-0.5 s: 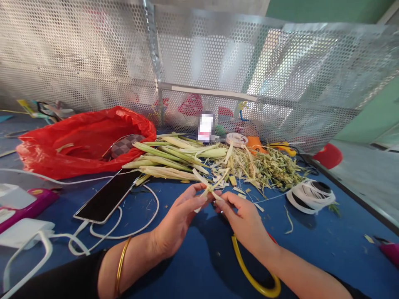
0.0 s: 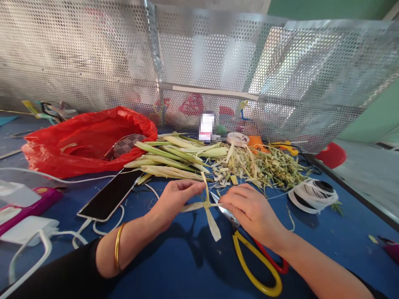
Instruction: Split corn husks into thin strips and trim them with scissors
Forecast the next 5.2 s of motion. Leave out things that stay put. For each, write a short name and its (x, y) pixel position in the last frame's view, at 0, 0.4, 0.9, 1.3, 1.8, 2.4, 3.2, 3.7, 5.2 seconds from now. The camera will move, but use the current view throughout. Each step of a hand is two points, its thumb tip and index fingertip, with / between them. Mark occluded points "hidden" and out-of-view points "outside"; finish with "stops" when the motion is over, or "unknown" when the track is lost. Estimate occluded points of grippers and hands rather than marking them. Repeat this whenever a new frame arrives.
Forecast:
woven corn husk strips: (207, 204) (211, 205) (213, 216) (214, 217) (209, 201) (207, 204) (209, 202) (209, 201) (220, 228)
left hand: (204, 185)/(205, 191) (217, 203)/(218, 203) (221, 215)/(220, 222) (221, 217)/(219, 227) (212, 199)/(216, 203) (208, 201)/(211, 203) (215, 202)/(214, 203) (215, 198)/(214, 207) (226, 222)/(227, 234)
right hand: (223, 202)/(221, 209) (222, 199)/(221, 200) (224, 199)/(225, 209) (225, 197)/(227, 208) (217, 204)/(213, 202) (210, 208)/(220, 222) (222, 206)/(221, 215) (225, 192)/(225, 206) (223, 199)/(222, 205)

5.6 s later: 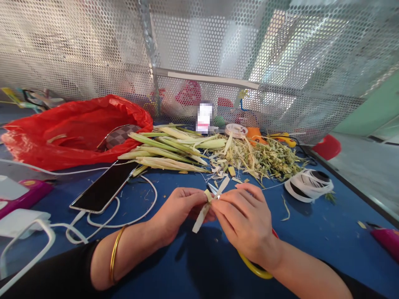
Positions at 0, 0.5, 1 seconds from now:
left hand: (212, 196)/(218, 205) (213, 193)/(217, 190) (215, 196)/(217, 192)

